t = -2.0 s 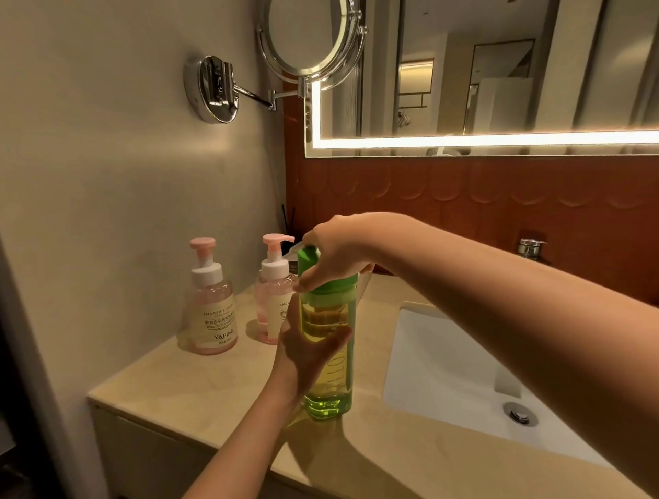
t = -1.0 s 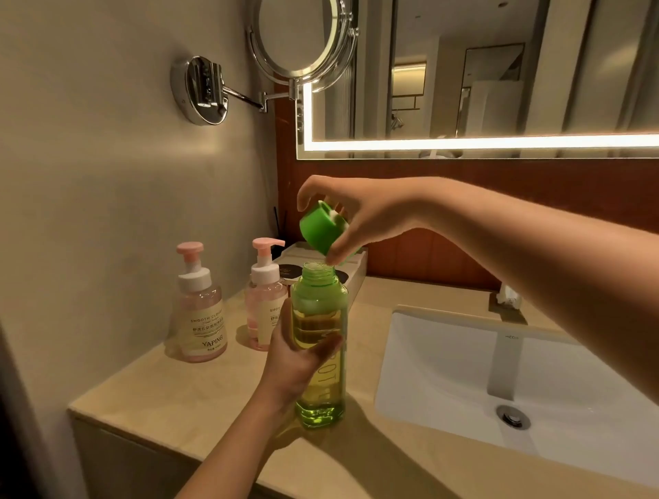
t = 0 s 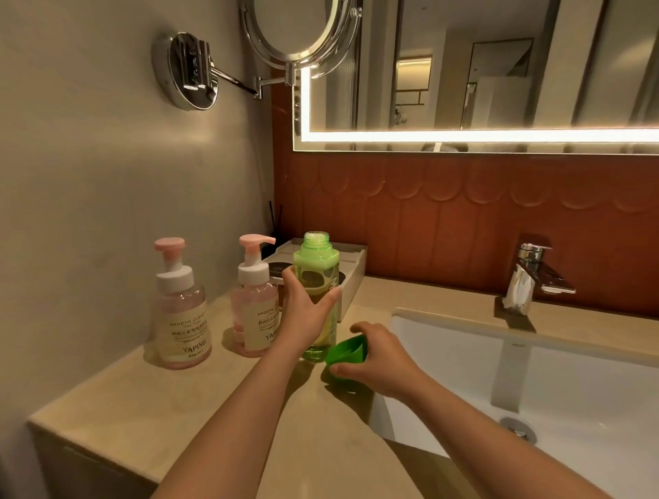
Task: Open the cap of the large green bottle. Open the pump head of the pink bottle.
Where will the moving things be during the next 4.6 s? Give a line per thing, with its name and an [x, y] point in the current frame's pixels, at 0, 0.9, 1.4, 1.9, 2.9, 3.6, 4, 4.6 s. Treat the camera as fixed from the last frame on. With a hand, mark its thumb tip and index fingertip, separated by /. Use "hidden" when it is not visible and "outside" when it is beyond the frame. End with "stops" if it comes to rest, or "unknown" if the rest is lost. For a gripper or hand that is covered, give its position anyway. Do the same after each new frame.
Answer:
large green bottle: [317, 298] [312, 285] stops
pink soap bottle: [255, 319] [255, 319] [255, 319] [254, 318] [301, 408] [332, 428] [337, 431] [342, 441]
pink and white pump head: [253, 258] [253, 258] [253, 258] [254, 255] [301, 313] [334, 324] [336, 329] [344, 336]
left hand: [338, 286]/[302, 263] [346, 277]/[287, 252] [247, 311]/[234, 296] [268, 307]/[242, 278] [333, 411]/[299, 345] [353, 452]/[336, 383] [360, 452]/[345, 379] [369, 467]/[347, 375]
right hand: [325, 362]/[343, 321] [347, 324]/[358, 285] [258, 291]/[269, 284] [232, 269]/[248, 258] [262, 341]/[281, 325] [294, 367]/[297, 356] [305, 378]/[301, 369] [372, 370]/[348, 331]

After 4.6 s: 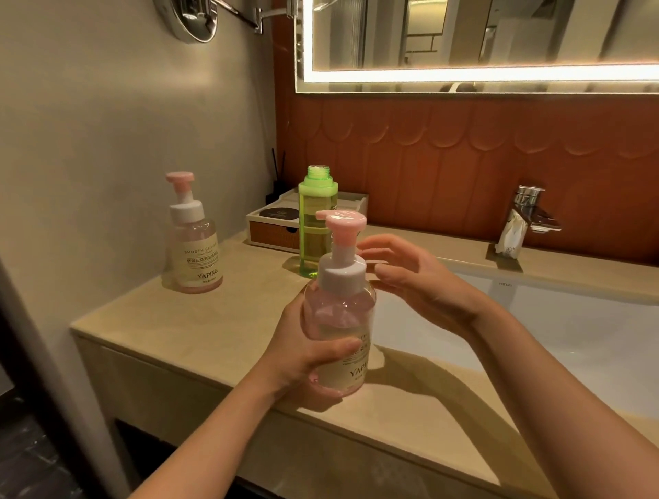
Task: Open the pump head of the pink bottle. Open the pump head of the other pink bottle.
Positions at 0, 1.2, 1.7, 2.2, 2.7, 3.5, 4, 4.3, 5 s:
pink soap bottle: [340, 340] [339, 335] [339, 335] [339, 334] [339, 327] [337, 324] [322, 316] [273, 296] [262, 247]
pink and white pump head: [343, 251] [344, 247] [344, 247] [345, 243] [377, 202] [466, 208] [473, 225] [395, 236] [297, 278]
left hand: [360, 349]/[345, 287] [374, 335]/[347, 277] [367, 342]/[343, 277] [350, 348]/[340, 287] [358, 347]/[341, 279] [364, 343]/[337, 272] [349, 322]/[320, 271] [299, 295]/[262, 248] [272, 246]/[239, 222]
right hand: [366, 269]/[346, 247] [308, 290]/[330, 217] [326, 287]/[328, 230] [314, 276]/[324, 235] [352, 232]/[356, 193] [455, 211]/[447, 204] [465, 215]/[453, 220] [375, 237]/[383, 235] [283, 292]/[298, 283]

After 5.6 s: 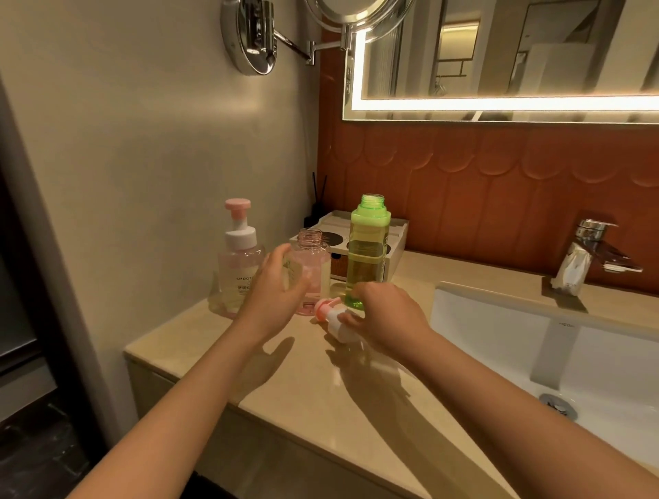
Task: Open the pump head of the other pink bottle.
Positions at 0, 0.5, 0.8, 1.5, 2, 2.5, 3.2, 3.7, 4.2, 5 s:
pink and white pump head: [336, 318] [349, 318] stops
pink soap bottle: [239, 278] [246, 283] [247, 286] [358, 361] [435, 390] [438, 391] [440, 394] [448, 414] [463, 419] [462, 419]
pink and white pump head: [239, 223] [240, 223] [242, 226] [364, 276] [465, 294] [466, 292] [473, 298] [500, 316] [490, 320] [504, 322]
left hand: [309, 266]/[290, 239] [270, 261]/[214, 236] [271, 265]/[231, 245] [388, 344]/[359, 295] [481, 367]/[434, 313] [473, 398]/[437, 329] [480, 400]/[449, 334] [492, 426]/[463, 350] [524, 439]/[474, 346] [529, 439]/[467, 346]
right hand: [334, 309]/[345, 295] [377, 296]/[385, 291] [382, 304]/[389, 297] [451, 336]/[443, 326] [412, 313]/[418, 281] [409, 323]/[415, 313] [429, 339]/[425, 329] [459, 360]/[451, 349] [507, 343]/[468, 299] [443, 372]/[462, 285]

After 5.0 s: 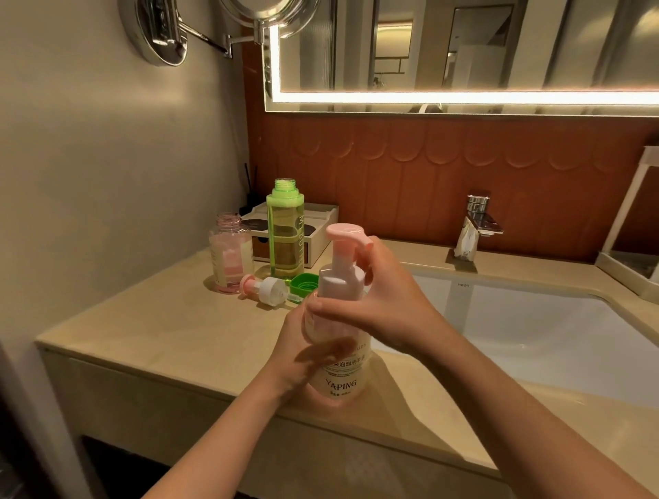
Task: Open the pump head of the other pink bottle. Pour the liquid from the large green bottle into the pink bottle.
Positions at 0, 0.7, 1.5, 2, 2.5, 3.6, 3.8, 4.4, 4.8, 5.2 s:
pink soap bottle: [339, 351] [339, 349] [339, 342] [339, 335] [335, 333] [162, 307] [161, 306] [165, 303] [178, 301] [178, 301]
pink and white pump head: [344, 262] [344, 260] [357, 229] [432, 197] [479, 199] [202, 281] [195, 284] hidden hidden hidden
left hand: [365, 348]/[346, 295] [366, 350]/[347, 293] [365, 345]/[348, 297] [367, 354]/[347, 293] [356, 345]/[339, 290] [181, 307]/[172, 269] [179, 309]/[173, 270] [186, 308]/[177, 268] [196, 305]/[189, 266] [197, 304]/[189, 265]
right hand: [300, 305]/[329, 242] [321, 292]/[319, 251] [339, 267]/[343, 230] [412, 223]/[409, 197] [458, 208]/[446, 201] [216, 304]/[233, 286] [199, 295]/[213, 283] [249, 237]/[262, 237] [271, 226]/[313, 196] [264, 227]/[286, 210]

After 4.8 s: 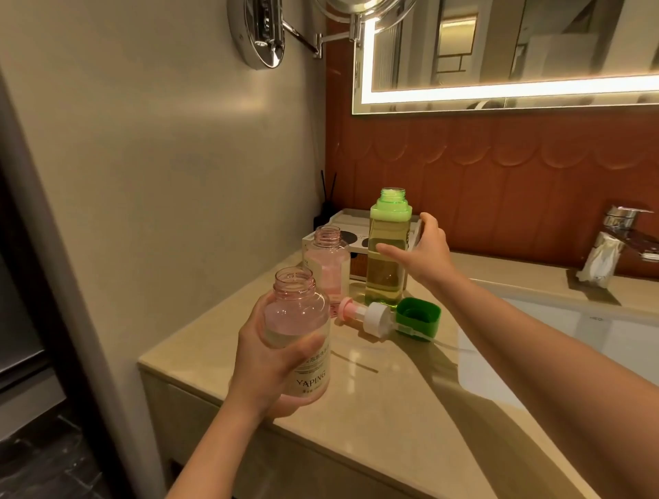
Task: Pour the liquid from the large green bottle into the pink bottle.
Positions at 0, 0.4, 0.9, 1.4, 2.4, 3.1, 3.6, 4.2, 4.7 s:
large green bottle: [388, 248] [386, 249] [399, 233] [468, 215] outside outside outside outside outside
pink soap bottle: [297, 337] [296, 338] [297, 338] [310, 340] [525, 411] [530, 403] [517, 395] stops
left hand: [324, 346]/[302, 293] [324, 345]/[302, 291] [323, 347]/[302, 292] [340, 353]/[311, 295] [606, 446]/[491, 336] [595, 423]/[512, 337] [581, 424]/[503, 336] stops
right hand: [375, 243]/[420, 209] [365, 243]/[385, 223] [377, 224]/[403, 209] [447, 192]/[471, 179] outside outside/[637, 321] [620, 410]/[594, 296] [643, 403]/[588, 284] [647, 392]/[579, 267]

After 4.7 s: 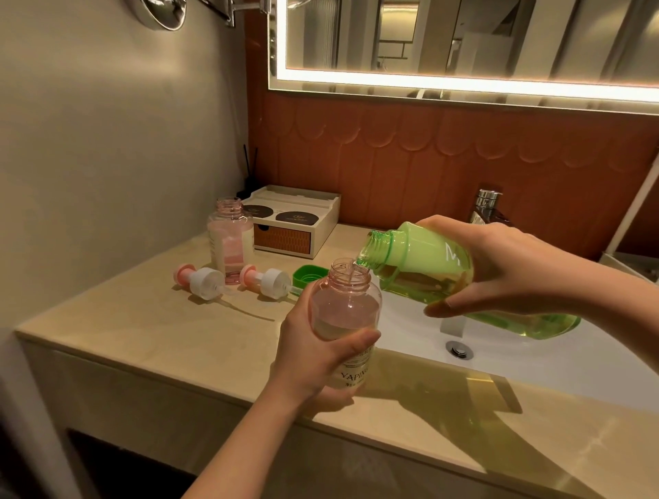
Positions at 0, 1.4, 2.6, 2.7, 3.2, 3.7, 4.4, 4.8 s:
large green bottle: [463, 285] [465, 276] [470, 266] [470, 265] [471, 259] [474, 255] stops
right hand: [421, 314]/[401, 228] [423, 310]/[401, 220] [431, 311]/[402, 219] [431, 311]/[402, 216] [433, 305]/[402, 211] [437, 301]/[405, 210] stops

